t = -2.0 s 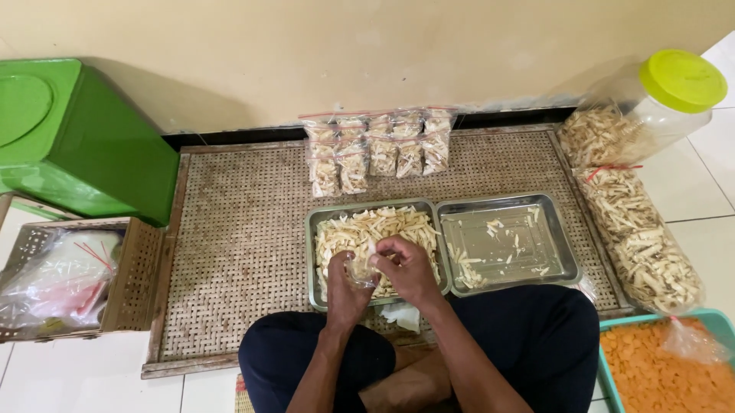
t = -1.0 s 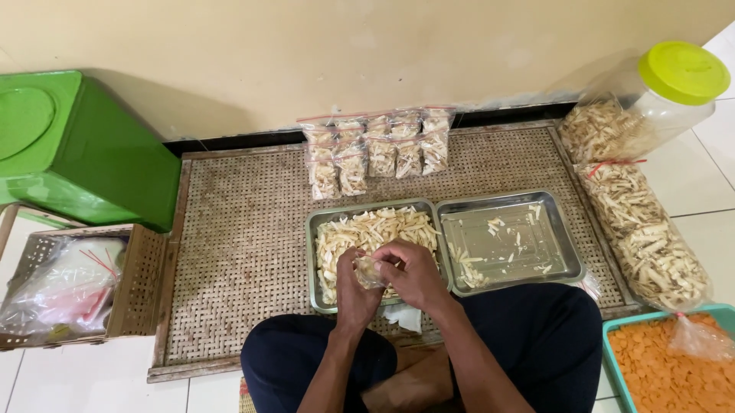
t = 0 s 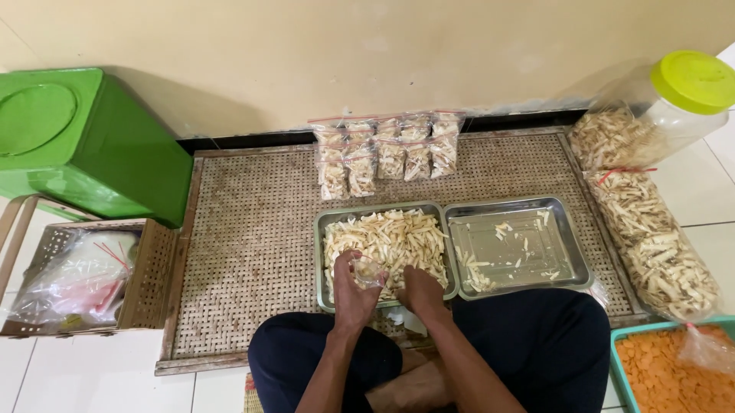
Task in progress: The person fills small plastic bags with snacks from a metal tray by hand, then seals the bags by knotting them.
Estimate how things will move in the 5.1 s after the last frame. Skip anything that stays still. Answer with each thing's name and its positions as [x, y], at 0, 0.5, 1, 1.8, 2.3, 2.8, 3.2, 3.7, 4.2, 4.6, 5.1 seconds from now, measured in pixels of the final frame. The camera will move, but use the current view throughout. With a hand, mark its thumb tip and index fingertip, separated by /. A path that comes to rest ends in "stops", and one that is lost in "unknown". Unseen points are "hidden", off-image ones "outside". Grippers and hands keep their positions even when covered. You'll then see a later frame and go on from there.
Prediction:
right hand: [398, 292]/[408, 277] [408, 281]/[409, 283] [407, 277]/[412, 284] [411, 245]/[407, 248] [379, 260]/[376, 257] [390, 254]/[392, 254] [391, 289]/[401, 280] [399, 290]/[405, 290] [409, 299]/[407, 296] [413, 291]/[408, 289] [401, 244]/[399, 238]

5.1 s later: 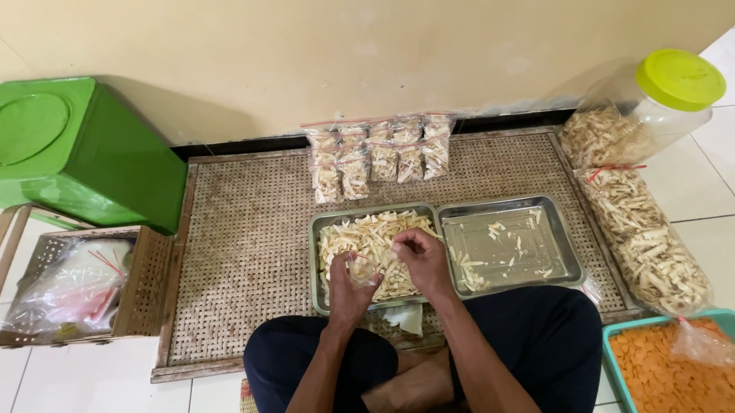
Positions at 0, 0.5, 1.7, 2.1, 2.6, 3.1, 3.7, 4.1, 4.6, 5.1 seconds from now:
right hand: [394, 247]/[393, 241] [374, 266]/[369, 261] [390, 284]/[399, 288] [397, 271]/[394, 269] [376, 265]/[371, 260] [402, 290]/[407, 287] [404, 275]/[405, 279] [388, 264]/[386, 262] [369, 271]/[366, 266] [389, 277]/[397, 277]

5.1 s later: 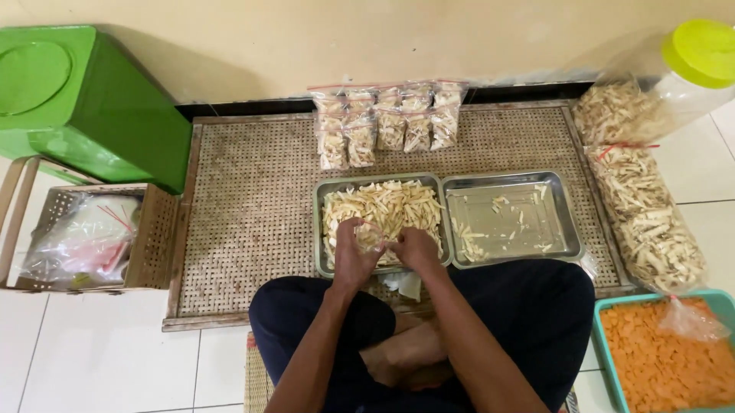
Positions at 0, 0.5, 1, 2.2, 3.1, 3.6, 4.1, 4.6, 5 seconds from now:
right hand: [394, 246]/[402, 247] [387, 249]/[396, 244] [400, 249]/[404, 245] [403, 263]/[409, 257] [390, 235]/[389, 230] [422, 243]/[428, 231] [423, 251]/[429, 247] [420, 243]/[425, 238] [392, 233]/[393, 228]

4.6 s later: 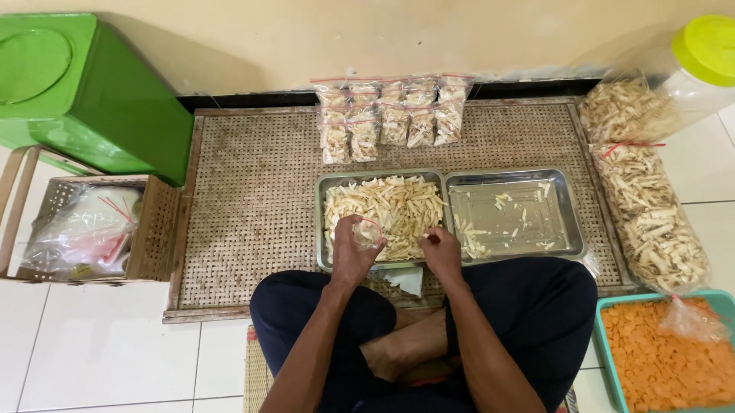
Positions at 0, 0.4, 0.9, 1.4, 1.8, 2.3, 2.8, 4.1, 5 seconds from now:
small clear plastic snack bag: [366, 234] [373, 234] [372, 234] [376, 219] [377, 222] [385, 221] [376, 234] [361, 236] [361, 239]
left hand: [387, 239]/[361, 218] [393, 242]/[369, 220] [391, 245]/[371, 220] [365, 227]/[358, 218] [357, 225]/[356, 228] [381, 236]/[357, 212] [405, 251]/[384, 223] [375, 244]/[348, 215] [380, 243]/[355, 217]
right hand: [422, 238]/[426, 234] [394, 228]/[395, 223] [377, 243]/[380, 234] [396, 222]/[391, 221] [400, 229]/[397, 227] [394, 235]/[397, 237] [389, 244]/[396, 249] [403, 221]/[404, 216] [376, 234]/[372, 232]

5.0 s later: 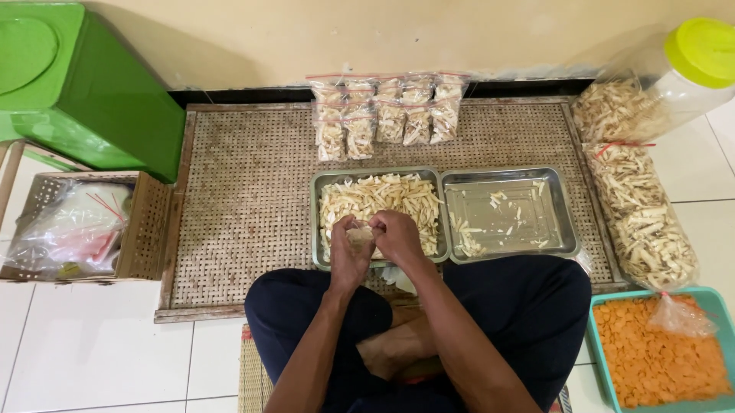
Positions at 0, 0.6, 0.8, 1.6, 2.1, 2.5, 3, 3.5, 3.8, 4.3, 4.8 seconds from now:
right hand: [374, 232]/[370, 230] [383, 218]/[382, 213] [416, 238]/[417, 241] [408, 234]/[407, 235] [364, 235]/[363, 228] [406, 232]/[409, 228] [399, 251]/[404, 247] [409, 224]/[406, 225] [378, 228]/[376, 222] [404, 253]/[415, 246] [406, 247]/[406, 245]

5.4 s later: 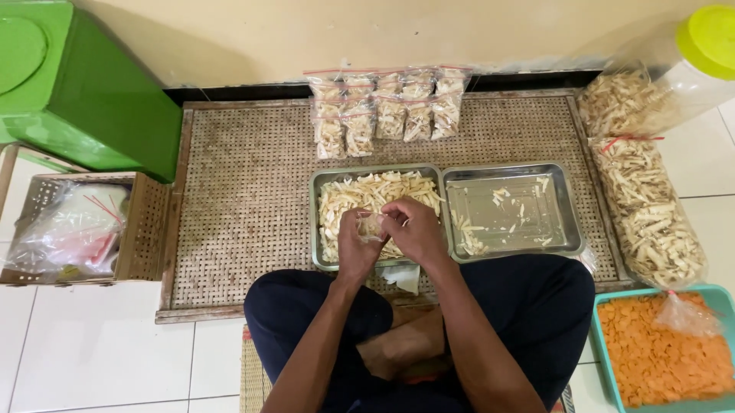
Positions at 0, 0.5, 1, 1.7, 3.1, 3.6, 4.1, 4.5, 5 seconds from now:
left hand: [391, 229]/[369, 215] [379, 238]/[354, 208] [349, 217]/[358, 210] [343, 223]/[346, 214] [346, 230]/[348, 221] [344, 226]/[352, 220] [345, 228]/[348, 225] stops
right hand: [385, 223]/[382, 215] [387, 216]/[382, 211] [389, 210]/[388, 207] [395, 250]/[401, 253] [383, 222]/[377, 217] [401, 219]/[401, 217] [395, 246]/[401, 245] [412, 229]/[409, 225] [400, 227]/[392, 225]

